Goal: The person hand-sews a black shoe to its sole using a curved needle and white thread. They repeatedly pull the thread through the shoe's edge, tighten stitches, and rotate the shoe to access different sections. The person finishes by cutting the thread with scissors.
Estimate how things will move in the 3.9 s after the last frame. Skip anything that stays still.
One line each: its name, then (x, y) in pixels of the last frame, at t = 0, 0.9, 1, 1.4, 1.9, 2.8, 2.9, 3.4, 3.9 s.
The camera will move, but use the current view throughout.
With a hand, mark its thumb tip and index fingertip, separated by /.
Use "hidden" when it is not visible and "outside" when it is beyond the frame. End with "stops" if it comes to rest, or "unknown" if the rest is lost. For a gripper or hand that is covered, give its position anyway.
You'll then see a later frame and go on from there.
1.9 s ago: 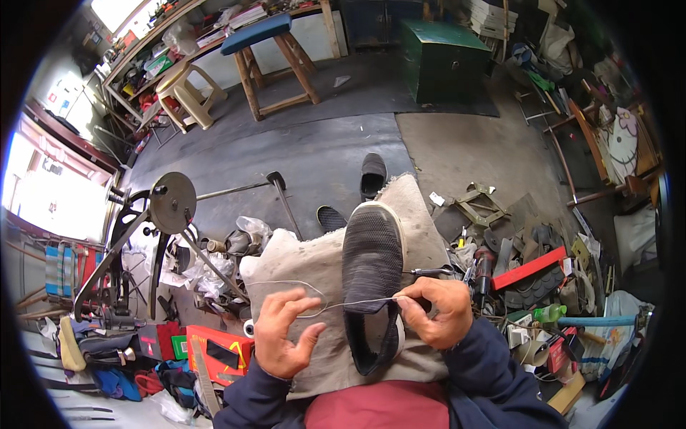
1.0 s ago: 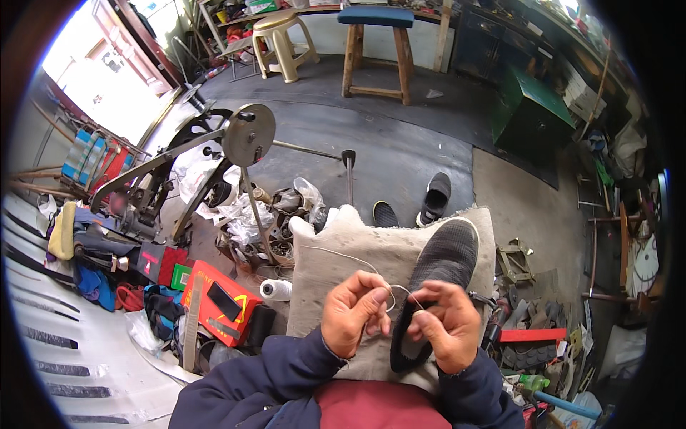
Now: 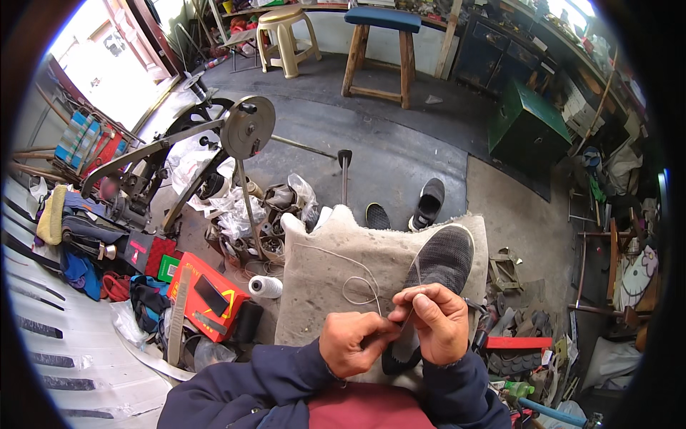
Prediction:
left hand: (392, 337)/(395, 330) (370, 295)/(372, 290) (367, 294)/(368, 288) (385, 320)/(385, 315) (373, 311)/(382, 303) (377, 314)/(377, 307) (376, 313)/(376, 309) (374, 323)/(380, 317) (377, 321)/(379, 313)
right hand: (419, 298)/(408, 296) (389, 316)/(388, 313) (393, 314)/(392, 312) (397, 309)/(388, 300) (386, 317)/(384, 313) (389, 314)/(389, 314) stops

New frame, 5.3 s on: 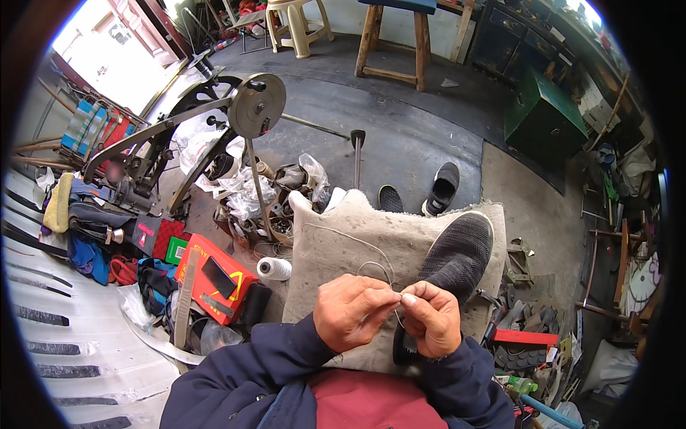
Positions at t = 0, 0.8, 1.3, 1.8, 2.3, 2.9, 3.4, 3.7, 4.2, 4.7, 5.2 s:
length of white thread: (390, 275) (390, 275) (391, 277) (392, 275) (391, 277) (390, 278) (387, 279) (384, 282) (381, 291) (364, 289) (362, 284)
left hand: (390, 303)/(394, 297) (388, 304)/(394, 293) (369, 291)/(371, 284) (383, 304)/(383, 287) (368, 288)/(369, 294) (337, 270)/(350, 271) (360, 285)/(360, 301) (333, 267)/(346, 265) (380, 316)/(386, 316) (351, 296)/(352, 299) (354, 302)/(358, 289)
right hand: (407, 297)/(402, 297) (401, 302)/(395, 299) (402, 298)/(400, 298) (400, 300)/(398, 300) (392, 305)/(392, 305) (395, 304)/(395, 304) (385, 308)/(385, 304) (388, 310)/(387, 304) (489, 289)/(483, 286) (496, 289)/(487, 291) (471, 302)/(466, 303)

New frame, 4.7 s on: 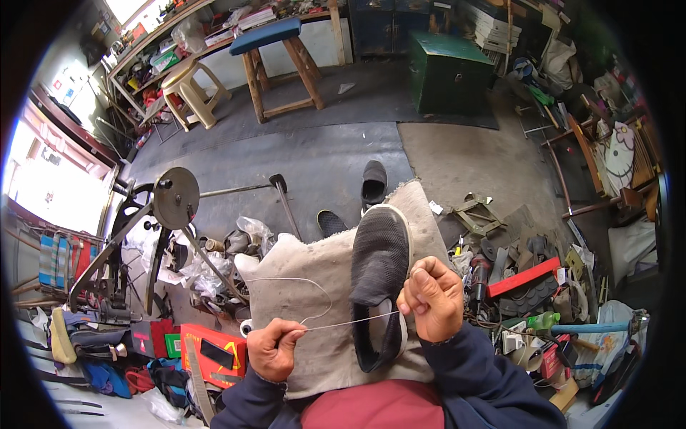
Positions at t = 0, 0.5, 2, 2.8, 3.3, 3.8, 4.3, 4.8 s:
black slip-on shoe with white sole: (379, 284) (379, 284) (373, 285) (349, 277) (340, 276) stops
length of white thread: (322, 315) (320, 312) (300, 278) (300, 278) (296, 280) (301, 285) (407, 274) (392, 267)
dark-handled sewing awl: (438, 273) (438, 273) (419, 281) (401, 279) (437, 279) (463, 279) (481, 279) (430, 275)
left hand: (299, 328)/(301, 330) (308, 332)/(305, 319) (371, 331)/(365, 314) (364, 292)/(361, 262) (356, 288)/(351, 260) (358, 283)/(358, 261) (361, 292)/(356, 262) unknown
right hand: (421, 269)/(414, 274) (395, 293)/(393, 296) (420, 290)/(423, 268) (384, 286)/(392, 276) (373, 277)/(379, 271) (368, 281)/(400, 271) (506, 255)/(484, 272) (414, 269)/(411, 253)

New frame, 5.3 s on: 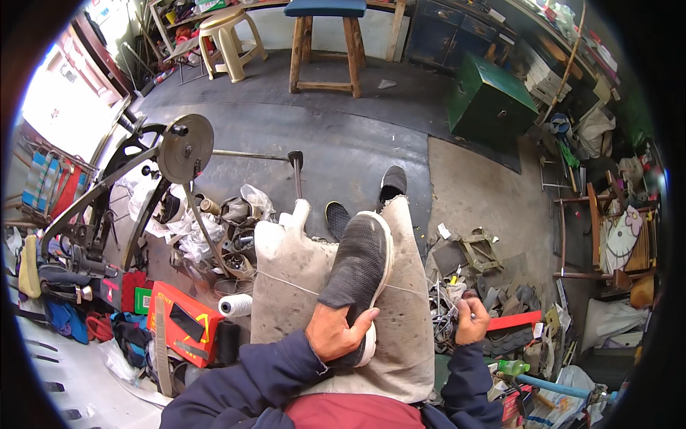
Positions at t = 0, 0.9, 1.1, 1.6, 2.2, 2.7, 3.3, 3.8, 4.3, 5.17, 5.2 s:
black slip-on shoe with white sole: (357, 283) (361, 286) (361, 286) (362, 286) (319, 240) (357, 290) (374, 320) (367, 295) (352, 284) stops
length of white thread: (409, 292) (411, 295) (396, 288) (395, 289) (377, 323) (333, 313) (278, 297) (275, 294) (272, 288) stops
dark-handled sewing awl: (472, 314) (454, 302) (415, 303) (419, 306) (410, 351) hidden hidden (447, 310) (399, 317) (386, 317) (387, 317)
left hand: (374, 312)/(369, 267) (379, 321)/(375, 283) (378, 319)/(373, 282) (377, 317)/(375, 282) (311, 226)/(328, 227) (323, 309)/(357, 287) (355, 354)/(377, 321) (357, 329)/(371, 297) (350, 308)/(359, 280) (350, 302)/(358, 283) (350, 302)/(358, 283)
right hand: (460, 302)/(460, 308) (444, 294)/(447, 280) (400, 291)/(401, 280) (400, 298)/(403, 298) (379, 347)/(374, 344) (386, 308)/(388, 323) (444, 232)/(440, 248) (411, 304)/(407, 307) (370, 317)/(361, 316) (359, 320)/(361, 326) (358, 321)/(360, 327)

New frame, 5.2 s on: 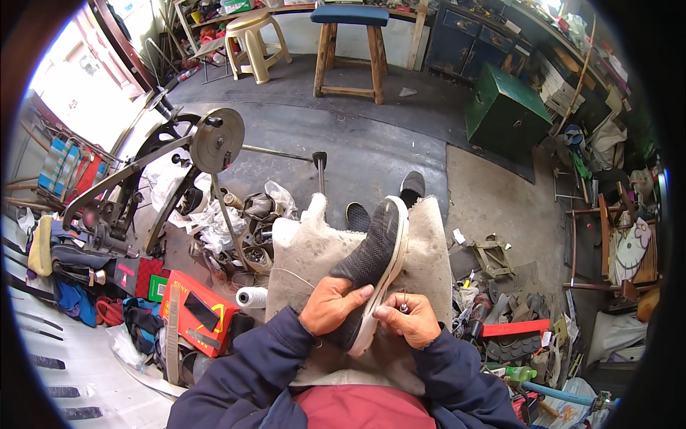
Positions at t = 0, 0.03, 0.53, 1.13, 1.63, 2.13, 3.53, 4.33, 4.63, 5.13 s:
black slip-on shoe with white sole: (372, 273) (372, 274) (373, 273) (360, 260) (373, 262) (377, 264) (375, 268) (366, 270) (367, 276) (369, 287)
length of white thread: (294, 276) (294, 276) (294, 275) (476, 287) (421, 261) (404, 266) (430, 271) (397, 290) (397, 291) (414, 288)
dark-handled sewing awl: (404, 307) (404, 307) (408, 308) (540, 299) (477, 290) (421, 277) (410, 309) (434, 309) (434, 312) (456, 297)
left hand: (371, 290)/(379, 273) (371, 290)/(379, 273) (372, 290)/(379, 273) (360, 275)/(371, 272) (375, 279)/(379, 266) (380, 284)/(383, 269) (377, 281)/(381, 269) (370, 285)/(373, 267) unknown
right hand: (378, 308)/(379, 315) (377, 309)/(378, 316) (383, 308)/(379, 317) (578, 287)/(571, 279) (460, 277)/(462, 261) (399, 267)/(405, 263) (392, 307)/(390, 303) (409, 308)/(410, 302) (411, 310)/(412, 304) (444, 299)/(450, 280)

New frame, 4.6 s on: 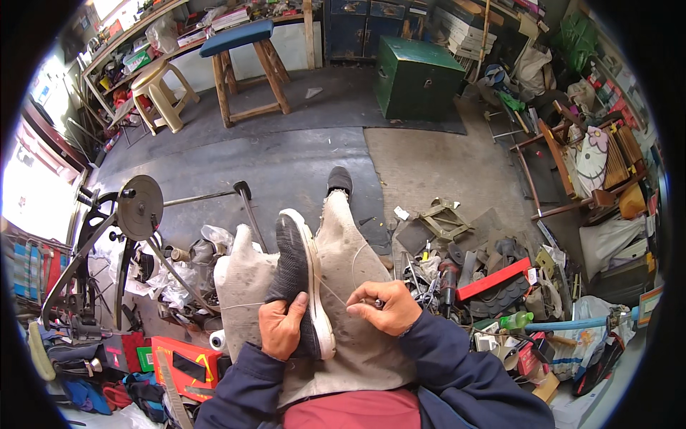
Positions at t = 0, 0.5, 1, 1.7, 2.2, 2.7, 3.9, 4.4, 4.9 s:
black slip-on shoe with white sole: (303, 289) (308, 299) (303, 301) (311, 300) (319, 296) (330, 280) (334, 282) stops
length of white thread: (336, 295) (351, 287) (255, 305) stops
dark-handled sewing awl: (377, 304) (398, 281) (342, 312) (359, 304) (361, 294) (352, 283) hidden hidden hidden
right hand: (353, 310)/(353, 303) (386, 287)/(386, 266) (350, 319)/(333, 297) (353, 307)/(335, 296) (353, 299)/(335, 294) (345, 292)/(337, 288) (357, 287)/(350, 282) (358, 286)/(353, 281) (359, 285)/(356, 282)

